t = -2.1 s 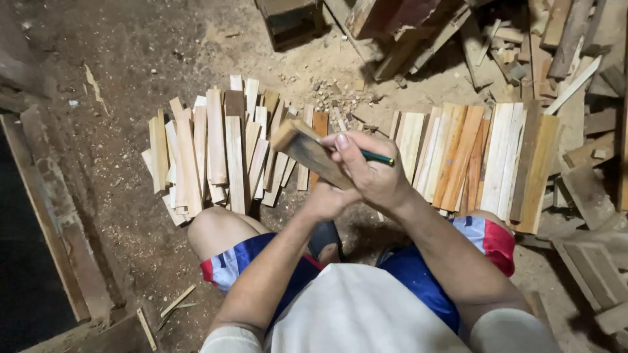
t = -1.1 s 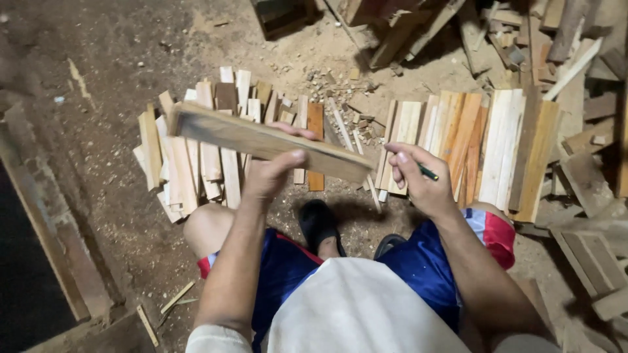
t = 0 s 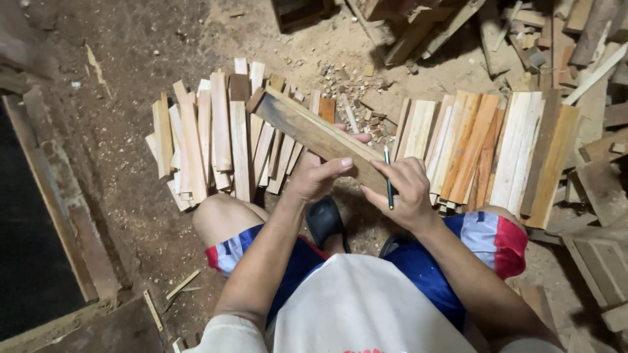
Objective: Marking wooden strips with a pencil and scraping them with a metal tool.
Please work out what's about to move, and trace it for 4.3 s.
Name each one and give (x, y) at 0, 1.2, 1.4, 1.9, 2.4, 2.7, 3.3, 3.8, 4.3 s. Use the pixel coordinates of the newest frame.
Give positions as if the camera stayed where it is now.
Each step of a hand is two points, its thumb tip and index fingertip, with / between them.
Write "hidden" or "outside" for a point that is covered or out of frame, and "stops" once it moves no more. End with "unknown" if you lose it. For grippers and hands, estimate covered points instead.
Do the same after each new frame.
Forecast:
dark-stained wooden template with end stop: (319, 142) (317, 149) (318, 150) (303, 144) (327, 159) (323, 155) (300, 150) (287, 145) (331, 154)
green pencil: (389, 177) (385, 185) (386, 185) (401, 179) (410, 163) (371, 147) (393, 170) (415, 174) (379, 143)
pale wooden strip: (326, 127) (324, 129) (325, 130) (312, 124) (335, 137) (330, 125) (307, 129) (298, 127) (340, 126)
left hand: (349, 164)/(342, 127) (347, 166)/(346, 125) (346, 165)/(345, 126) (324, 149)/(319, 115) (361, 174)/(356, 136) (367, 190)/(368, 164) (340, 165)/(334, 127) (311, 150)/(304, 114) (368, 198)/(368, 172)
right hand: (363, 185)/(372, 162) (361, 190)/(370, 170) (361, 190)/(371, 170) (375, 185)/(385, 166) (405, 150)/(390, 140) (348, 131)/(335, 130) (374, 162)/(365, 161) (398, 167)/(390, 170) (359, 124)/(341, 124)

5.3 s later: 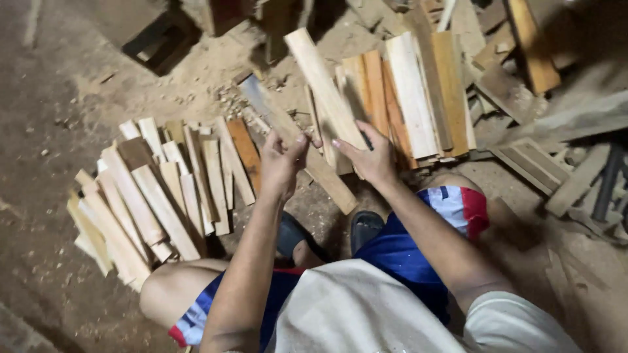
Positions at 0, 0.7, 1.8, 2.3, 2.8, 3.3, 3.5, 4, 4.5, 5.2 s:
dark-stained wooden template with end stop: (297, 145) (348, 136) (252, 159) (264, 161) (262, 144) (258, 149) (235, 189) (244, 198) (239, 197) (234, 198)
green pencil: hidden (391, 136) (295, 183) (303, 183) (298, 177) (310, 182) (301, 200) (311, 206) (310, 204) (300, 191)
pale wooden strip: (326, 90) (379, 90) (376, 104) stops
pale wooden strip: (235, 161) (235, 161) (235, 161) (229, 163) (232, 167) (223, 183) (235, 184) (231, 187) (230, 186) (221, 185)
left hand: (305, 138)/(296, 134) (350, 132)/(345, 124) (239, 191)/(240, 193) (251, 197)/(243, 196) (272, 186)/(266, 181) (253, 189)/(251, 173) (273, 200)/(265, 180) (276, 202)/(267, 182) (274, 200)/(264, 181) (280, 209)/(267, 184)
right hand: (338, 143)/(352, 124) (377, 133)/(395, 125) (279, 195)/(285, 172) (284, 192)/(292, 170) (279, 185)/(292, 163) (289, 198)/(297, 167) (287, 210)/(285, 189) (295, 212)/(295, 194) (295, 210)/(294, 194) (281, 175)/(272, 187)

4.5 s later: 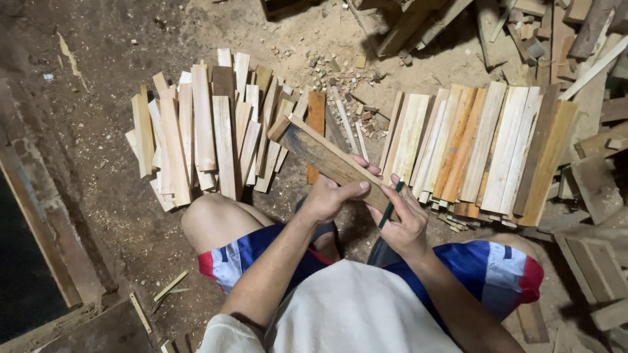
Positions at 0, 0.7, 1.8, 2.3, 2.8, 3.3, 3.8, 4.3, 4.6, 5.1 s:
dark-stained wooden template with end stop: (332, 165) (330, 164) (334, 166) (323, 150) (401, 93) (331, 153) (332, 155) (312, 151) (325, 157) (320, 159)
green pencil: (391, 204) (405, 190) (398, 175) (425, 188) (432, 178) (396, 196) (400, 196) (407, 195) (430, 189) (400, 184)
pale wooden strip: (339, 152) (335, 148) (337, 145) (329, 134) (343, 141) (344, 136) (342, 137) (323, 131) (335, 138) (332, 136)
left hand: (371, 186)/(365, 163) (369, 196)/(368, 167) (379, 209)/(378, 192) (362, 172)/(358, 146) (360, 165)/(359, 136) (373, 181)/(374, 138) (367, 176)/(367, 136) (341, 165)/(337, 124) (361, 179)/(357, 135) (370, 190)/(374, 149)
right hand: (371, 202)/(382, 188) (396, 166)/(376, 172) (377, 152)/(357, 154) (404, 166)/(390, 172) (398, 170)/(423, 145) (370, 197)/(382, 176) (376, 198)/(386, 177) (380, 198)/(391, 177) (418, 182)/(414, 162) (377, 172)/(367, 170)

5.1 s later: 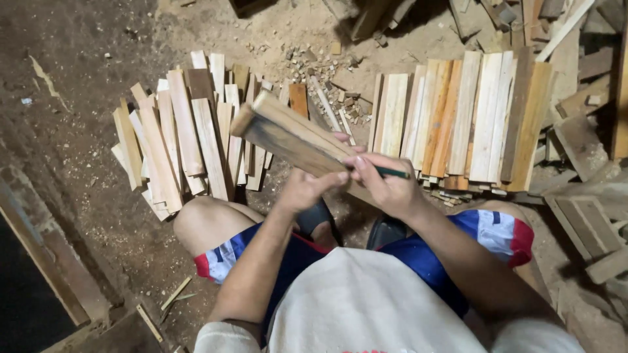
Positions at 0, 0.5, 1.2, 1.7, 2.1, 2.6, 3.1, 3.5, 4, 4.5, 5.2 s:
dark-stained wooden template with end stop: (299, 155) (303, 156) (278, 146) (321, 166) (317, 156) (342, 149) (359, 145) (352, 146) (310, 136) (311, 142) (312, 116)
green pencil: (381, 170) (363, 156) (416, 175) (361, 149) (400, 160) (391, 160) (389, 153) (387, 149) (368, 161) (344, 175) (346, 160)
pale wooden strip: (309, 130) (309, 126) (290, 126) (321, 129) (334, 133) (390, 112) (402, 114) (401, 113) (389, 120) stops
yellowish wooden strip: (250, 132) (250, 132) (250, 132) (250, 132) (250, 132) (250, 132) (250, 132) (250, 132) (250, 132) (257, 119) (262, 130)
left hand: (352, 180)/(351, 138) (349, 191)/(349, 177) (307, 158)/(298, 118) (361, 206)/(367, 189) (350, 180)/(350, 138) (350, 150)/(341, 140) (366, 147)/(361, 140) (357, 149)/(354, 141) (317, 144)/(312, 136) (261, 165)/(253, 164) (316, 171)/(304, 153)
right hand: (357, 160)/(347, 159) (337, 144)/(324, 143) (397, 163)/(386, 167) (332, 134)/(316, 133) (380, 149)/(376, 135) (368, 155)/(390, 144) (382, 148)/(397, 143) (381, 143)/(394, 142) (324, 181)/(336, 159) (319, 182)/(331, 161) (317, 167)/(333, 147)

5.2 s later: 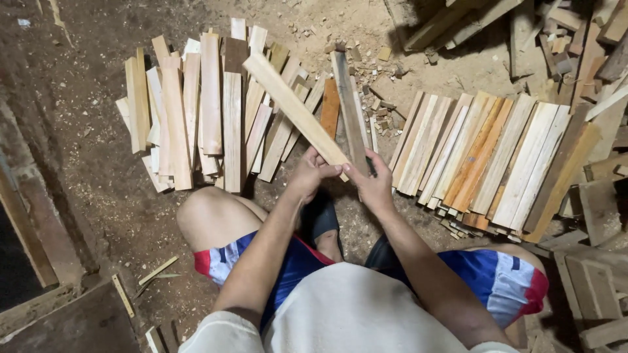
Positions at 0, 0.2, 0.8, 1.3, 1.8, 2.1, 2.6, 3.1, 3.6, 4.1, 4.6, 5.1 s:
dark-stained wooden template with end stop: (349, 113) (364, 115) (321, 144) (324, 142) (345, 157) (342, 156) (333, 149) (303, 131) (351, 163) (342, 142) (338, 150) (335, 150)
green pencil: (372, 168) (388, 174) (380, 193) (383, 196) (421, 182) (408, 173) (408, 177) (426, 190) (414, 177) (422, 191) (402, 206) (409, 203)
yellowish wooden strip: (297, 116) (302, 131) (332, 134) (336, 135) (356, 136) (352, 130) (343, 129) (314, 119) (357, 132) (355, 129) (356, 135) (351, 130)
left hand: (340, 171)/(332, 150) (326, 147)/(323, 122) (369, 182)/(366, 149) (372, 180)/(368, 150) (391, 205)/(392, 174) (383, 207)/(386, 188) (377, 196)/(379, 172) (349, 162)/(341, 128) (387, 214)/(391, 191) (386, 175)/(381, 140) (385, 187)/(385, 136) (378, 181)/(379, 130)
right hand: (342, 167)/(362, 150) (356, 173)/(377, 152) (357, 193)/(373, 172) (360, 193)/(376, 175) (424, 157)/(389, 149) (398, 143)/(370, 144) (387, 151)/(367, 156) (412, 170)/(394, 178) (408, 149)/(381, 144) (379, 196)/(403, 170) (374, 203)/(391, 184) (376, 202)/(396, 183)

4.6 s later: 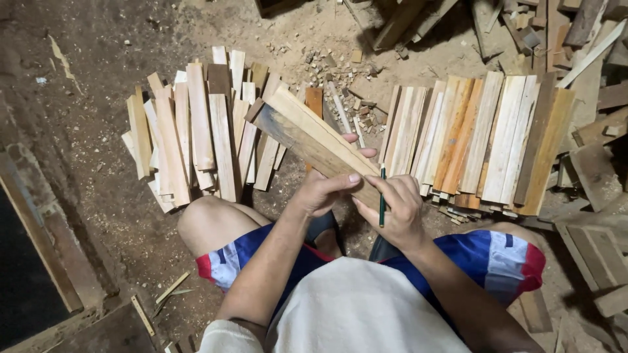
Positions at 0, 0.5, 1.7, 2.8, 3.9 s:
dark-stained wooden template with end stop: (312, 153) (309, 153) (308, 163) (334, 158) (365, 163)
green pencil: (382, 195) (387, 192) (391, 188) (402, 186) (406, 150)
yellowish wooden strip: (324, 135) (318, 132) (315, 141) (359, 126) (417, 124)
left hand: (360, 179)/(354, 133) (351, 174)/(346, 128) (358, 189)/(357, 147) (364, 176)/(356, 136) (378, 167)/(370, 161)
right hand: (356, 197)/(367, 176) (358, 196)/(371, 174) (377, 170)/(359, 178) (384, 169)/(384, 162) (413, 147)/(413, 148)

